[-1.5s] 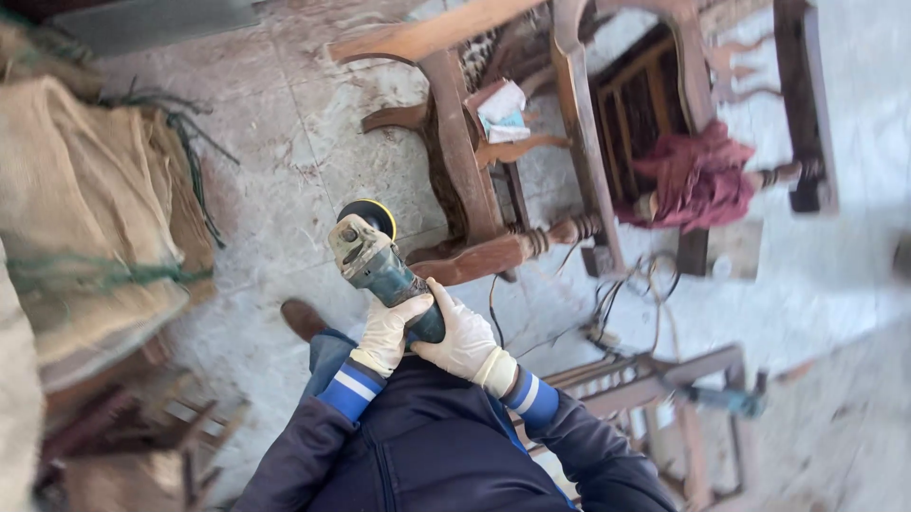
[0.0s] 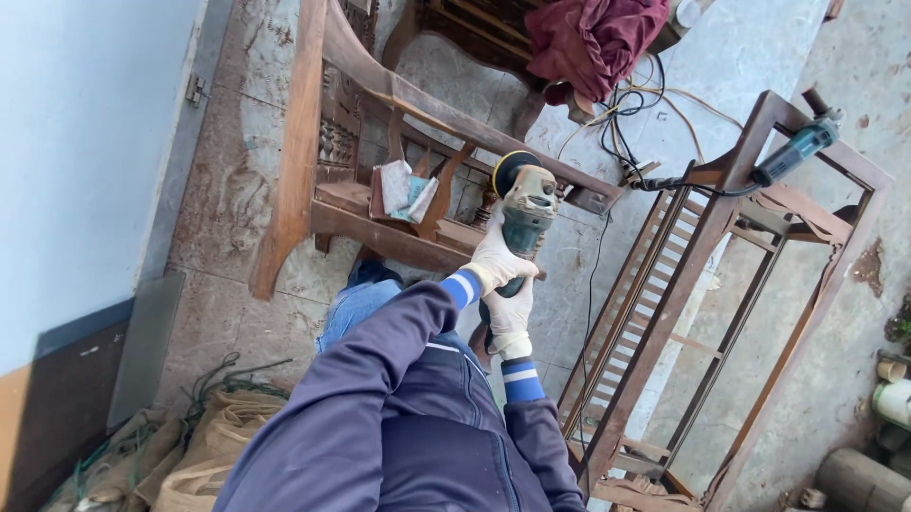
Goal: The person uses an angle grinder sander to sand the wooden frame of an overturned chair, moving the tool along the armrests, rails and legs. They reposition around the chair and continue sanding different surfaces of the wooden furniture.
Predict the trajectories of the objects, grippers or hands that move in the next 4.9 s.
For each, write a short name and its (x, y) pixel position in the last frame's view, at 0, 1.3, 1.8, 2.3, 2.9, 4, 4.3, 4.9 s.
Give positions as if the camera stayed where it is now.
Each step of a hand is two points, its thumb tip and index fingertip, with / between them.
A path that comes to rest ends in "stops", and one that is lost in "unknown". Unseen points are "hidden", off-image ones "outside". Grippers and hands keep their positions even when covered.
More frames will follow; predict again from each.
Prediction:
teal angle grinder with yellow-rimmed sanding disc: (527, 216) (518, 200) (511, 204) (490, 199) (525, 198) (479, 191) (511, 208) (508, 211)
left hand: (538, 269)/(498, 202) (524, 251)/(503, 216) (518, 257)/(500, 220) (509, 250)/(489, 214) (529, 249)/(508, 213) (501, 245)/(475, 215) (518, 265)/(496, 234) (511, 269)/(489, 228)
right hand: (480, 281)/(515, 258) (471, 260)/(507, 247) (468, 268)/(503, 253) (460, 268)/(493, 249) (474, 257)/(513, 240) (454, 253)/(485, 228) (469, 265)/(499, 246) (467, 268)/(498, 248)

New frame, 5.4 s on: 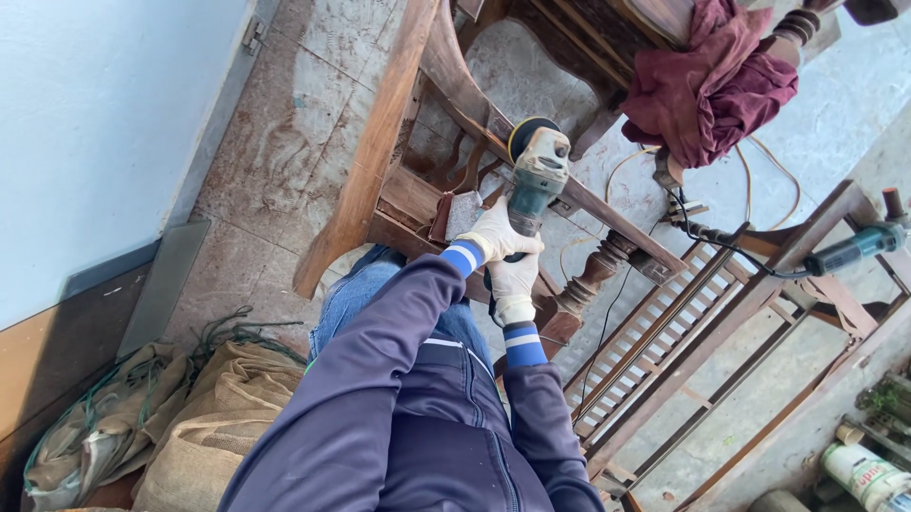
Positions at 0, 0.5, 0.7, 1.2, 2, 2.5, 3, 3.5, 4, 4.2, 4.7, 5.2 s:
teal angle grinder with yellow-rimmed sanding disc: (537, 178) (563, 187) (566, 199) (529, 182) (536, 180) (559, 183) (538, 178) (581, 208) (555, 192) (560, 199) (563, 184) (524, 165)
left hand: (540, 247)/(515, 201) (548, 253)/(529, 210) (550, 261)/(533, 214) (539, 251)/(521, 211) (539, 252)/(523, 210) (548, 249)/(532, 205) (530, 246)/(512, 197) (555, 268)/(535, 220) (541, 261)/(526, 214) (542, 266)/(524, 219) (542, 253)/(528, 205) (522, 238)/(507, 189)
right hand: (485, 243)/(521, 222) (497, 239)/(532, 225) (499, 244)/(533, 231) (484, 249)/(525, 225) (483, 245)/(526, 225) (492, 237)/(531, 224) (475, 236)/(515, 219) (496, 246)/(532, 230) (487, 244)/(521, 227) (487, 247)/(526, 230) (488, 234)/(529, 218) (464, 227)/(503, 209)

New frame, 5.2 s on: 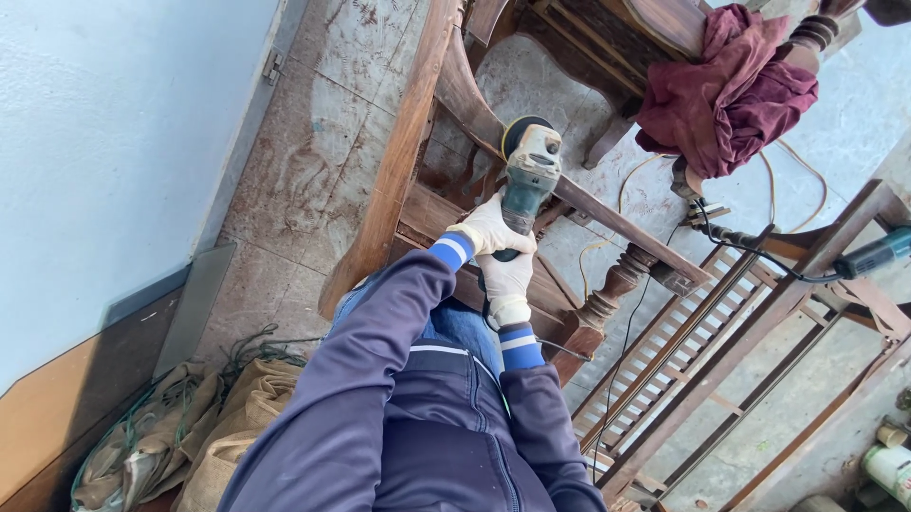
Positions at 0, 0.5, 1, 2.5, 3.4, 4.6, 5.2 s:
teal angle grinder with yellow-rimmed sanding disc: (528, 176) (545, 180) (579, 214) (531, 194) (528, 180) (562, 264) (570, 273)
left hand: (533, 247)/(515, 201) (539, 252)/(521, 206) (556, 278)/(538, 229) (527, 266)/(507, 219) (527, 260)/(524, 225) (556, 319)/(540, 269) (560, 326)/(541, 279)
right hand: (475, 242)/(512, 220) (485, 242)/(525, 222) (504, 253)/(535, 243) (469, 255)/(504, 236) (468, 243)/(512, 224) (497, 311)/(536, 300) (499, 315)/(533, 305)

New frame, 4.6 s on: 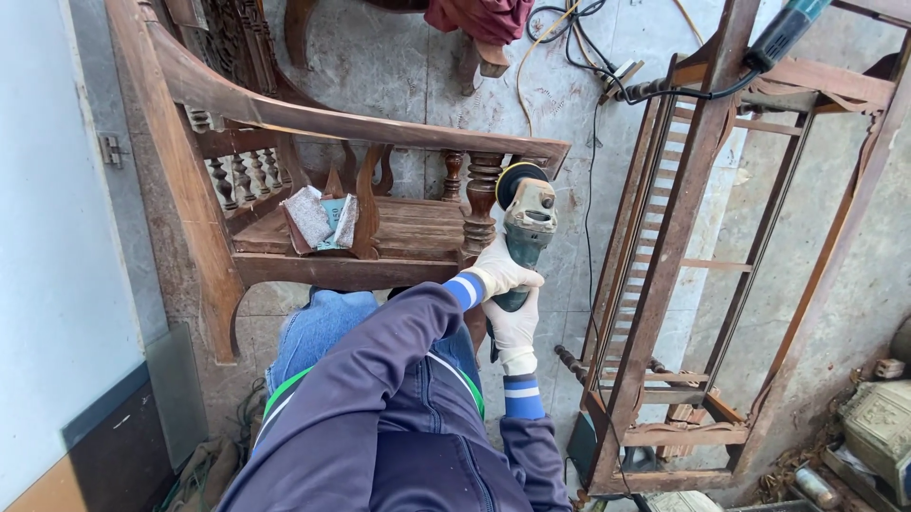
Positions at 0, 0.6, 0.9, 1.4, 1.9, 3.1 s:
teal angle grinder with yellow-rimmed sanding disc: (527, 226) (541, 230) (546, 238) (545, 262) (513, 290) (705, 418)
left hand: (540, 280)/(515, 239) (549, 284)/(522, 248) (551, 293)/(526, 255) (541, 328)/(545, 268) (520, 365)/(523, 321) (706, 485)/(704, 446)
right hand: (482, 296)/(520, 269) (488, 298)/(522, 275) (489, 304)/(526, 283) (477, 333)/(520, 295) (473, 362)/(549, 316) (666, 484)/(675, 432)

